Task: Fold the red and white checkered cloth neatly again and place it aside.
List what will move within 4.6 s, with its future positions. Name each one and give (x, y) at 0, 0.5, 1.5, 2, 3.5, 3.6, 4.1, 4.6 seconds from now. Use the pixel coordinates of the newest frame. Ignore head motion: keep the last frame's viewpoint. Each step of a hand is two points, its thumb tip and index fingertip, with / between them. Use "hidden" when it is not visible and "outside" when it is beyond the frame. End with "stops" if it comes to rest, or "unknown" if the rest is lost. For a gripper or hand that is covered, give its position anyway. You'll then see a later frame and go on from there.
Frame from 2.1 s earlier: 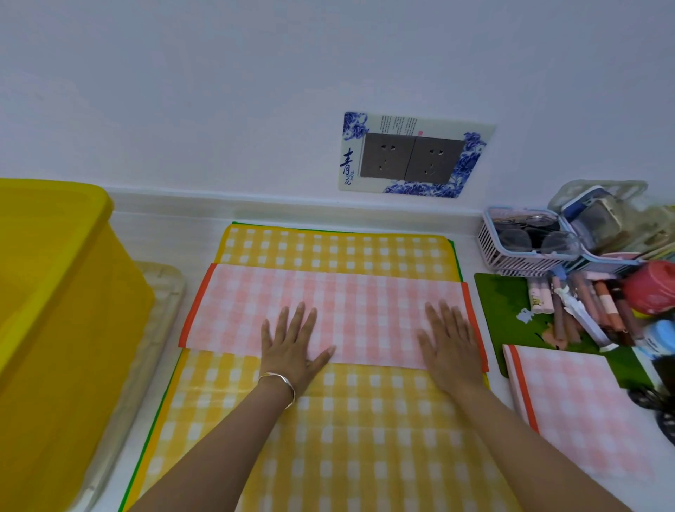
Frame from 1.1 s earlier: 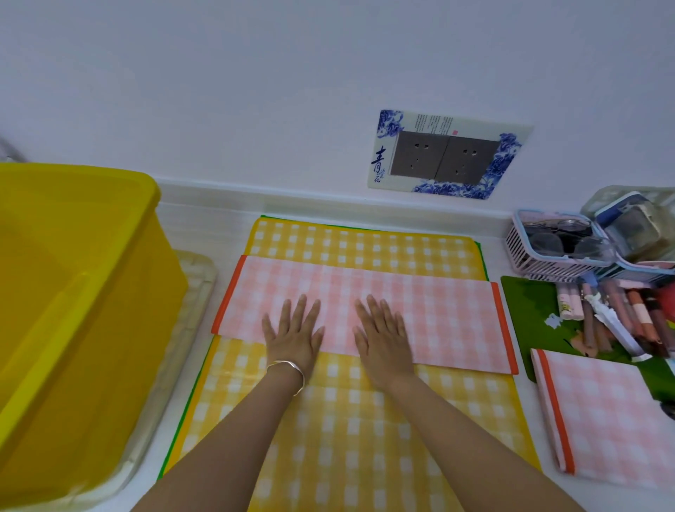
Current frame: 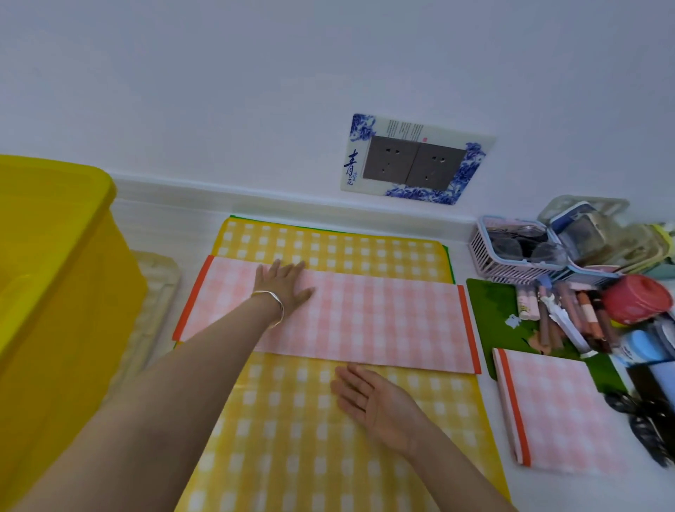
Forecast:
red and white checkered cloth: (332, 316) (321, 349) (343, 373) (341, 378) (343, 334) stops
left hand: (312, 286)/(301, 259) (282, 318)/(272, 324) (281, 481)/(300, 397) outside/(293, 424) (293, 380)/(276, 395) (292, 382)/(280, 385) (316, 443)/(324, 409) (318, 444)/(326, 407)
right hand: (355, 373)/(341, 368) (379, 355)/(381, 342) (418, 464)/(380, 422) (398, 446)/(351, 424) (383, 391)/(388, 401) (383, 392)/(388, 403) (383, 397)/(393, 382) (346, 443)/(342, 411)

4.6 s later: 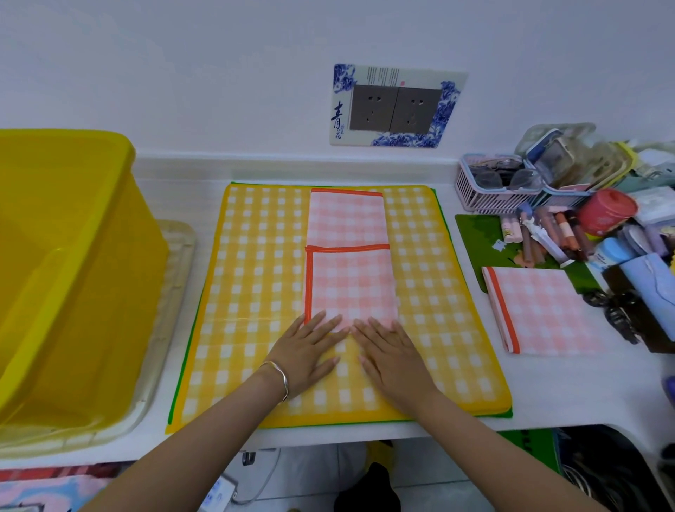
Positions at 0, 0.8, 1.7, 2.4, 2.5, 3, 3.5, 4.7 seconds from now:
red and white checkered cloth: (349, 261) (346, 262) (344, 309) (347, 309) (347, 309) (345, 274) (346, 269) (344, 268)
left hand: (339, 353)/(342, 330) (310, 353)/(314, 320) (265, 366)/(331, 338) (299, 354)/(317, 318) (294, 348)/(317, 315) (313, 312)/(300, 319) (311, 299)/(297, 289) (325, 290)/(319, 261)
right hand: (362, 349)/(356, 330) (399, 342)/(386, 325) (401, 366)/(373, 334) (373, 361)/(360, 318) (373, 358)/(362, 315) (379, 310)/(377, 311) (380, 290)/(392, 293) (375, 279)/(378, 255)

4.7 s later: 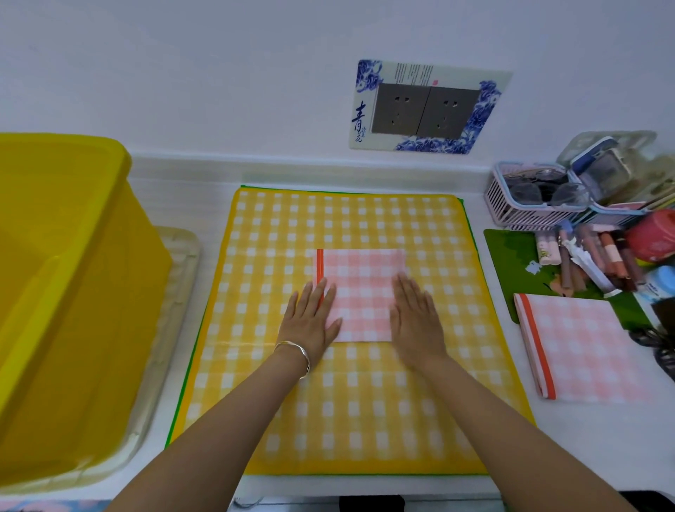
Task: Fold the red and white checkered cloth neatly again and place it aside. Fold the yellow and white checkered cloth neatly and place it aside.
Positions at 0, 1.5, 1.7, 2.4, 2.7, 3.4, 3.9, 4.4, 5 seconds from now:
red and white checkered cloth: (360, 295) (513, 343) (569, 346) (566, 344) (563, 346) (565, 345) (587, 342) stops
yellow and white checkered cloth: (353, 350) (353, 350) (353, 350) (353, 350) (353, 350) (353, 350) (353, 350) (353, 350) (346, 321)
left hand: (338, 321)/(332, 281) (465, 312)/(463, 315) (528, 315)/(526, 319) (541, 322)/(526, 319) (537, 323)/(527, 322) (530, 318)/(517, 317) (399, 358)/(378, 342) (331, 487)/(314, 405) (315, 469)/(315, 404)
right hand: (394, 305)/(397, 276) (584, 328)/(576, 326) (649, 334)/(643, 332) (628, 334)/(621, 332) (623, 338)/(618, 335) (645, 337)/(646, 326) (472, 368)/(468, 340) (361, 466)/(358, 436) (368, 470)/(357, 445)

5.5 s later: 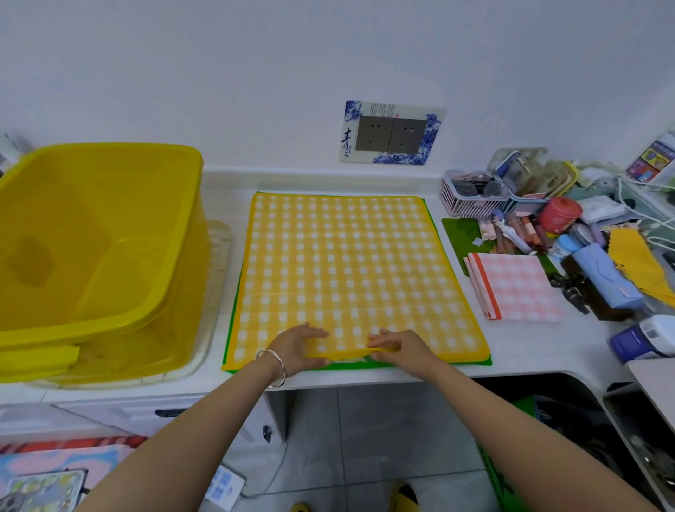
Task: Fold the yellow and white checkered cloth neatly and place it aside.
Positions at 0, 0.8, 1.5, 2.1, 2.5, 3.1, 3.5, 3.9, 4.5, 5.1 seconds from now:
yellow and white checkered cloth: (346, 272) (344, 264) (347, 244) stops
left hand: (330, 363)/(330, 334) (318, 306)/(311, 313) (307, 227)/(301, 216) (328, 277)/(319, 278) (325, 276)/(316, 262) (328, 279)/(319, 271) (330, 277)/(319, 266) (326, 279)/(316, 268) (291, 275)/(281, 255) (328, 296)/(319, 285)
right hand: (372, 359)/(365, 348) (379, 322)/(379, 324) (375, 244)/(392, 234) (368, 251)/(369, 245) (336, 268)/(332, 262) (409, 270)/(416, 257) (395, 265)/(399, 251) (344, 268)/(345, 263) (345, 267)/(344, 254) (372, 298)/(356, 285)

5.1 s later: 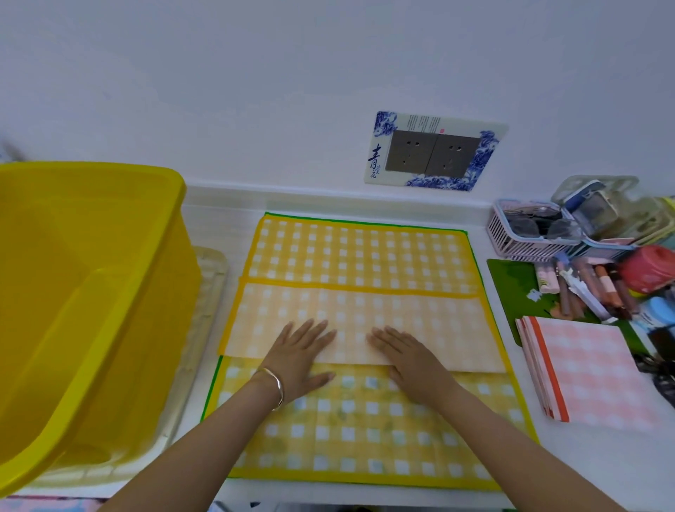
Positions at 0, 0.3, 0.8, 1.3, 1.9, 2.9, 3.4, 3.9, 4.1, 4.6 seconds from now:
yellow and white checkered cloth: (362, 295) (364, 295) (364, 306) (371, 295) (361, 289) (358, 308) stops
left hand: (334, 366)/(325, 341) (331, 352)/(339, 335) (336, 331)/(314, 340) (330, 282)/(313, 285) (348, 282)/(337, 262) (344, 314)/(339, 289) (350, 320)/(336, 302) (349, 320)/(335, 305) (347, 319)/(336, 302) (302, 313)/(302, 297)
right hand: (392, 371)/(372, 346) (394, 352)/(377, 338) (407, 346)/(399, 347) (422, 306)/(429, 311) (397, 259)/(395, 254) (363, 299)/(360, 285) (393, 310)/(392, 293) (444, 308)/(454, 286) (384, 299)/(381, 277) (360, 303)/(359, 283)

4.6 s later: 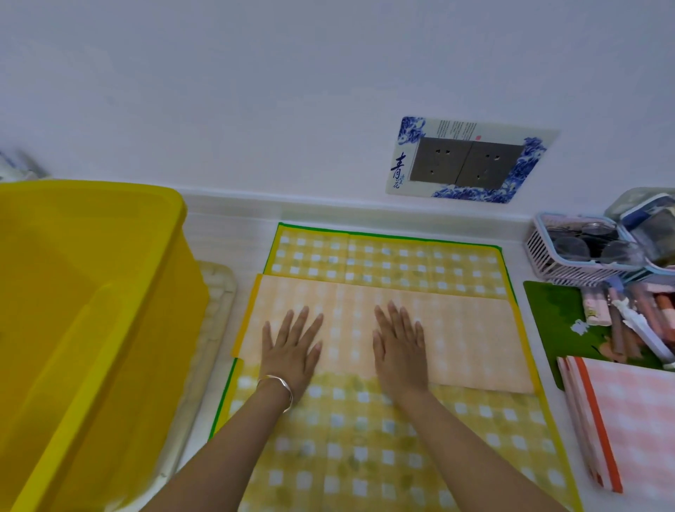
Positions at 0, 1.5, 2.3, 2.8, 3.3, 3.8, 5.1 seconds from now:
yellow and white checkered cloth: (369, 331) (375, 353) (412, 382) (411, 381) (413, 373) (423, 337) (416, 331)
left hand: (315, 340)/(315, 320) (336, 332)/(326, 340) (370, 412)/(360, 418) (324, 466)/(367, 419) (336, 486)/(373, 423) (368, 401)/(362, 401) (397, 449)/(397, 417)
right hand: (378, 332)/(378, 307) (423, 369)/(428, 364) (454, 410)/(464, 399) (495, 497)/(447, 461) (485, 464)/(434, 431) (462, 404)/(471, 421) (423, 452)/(419, 417)

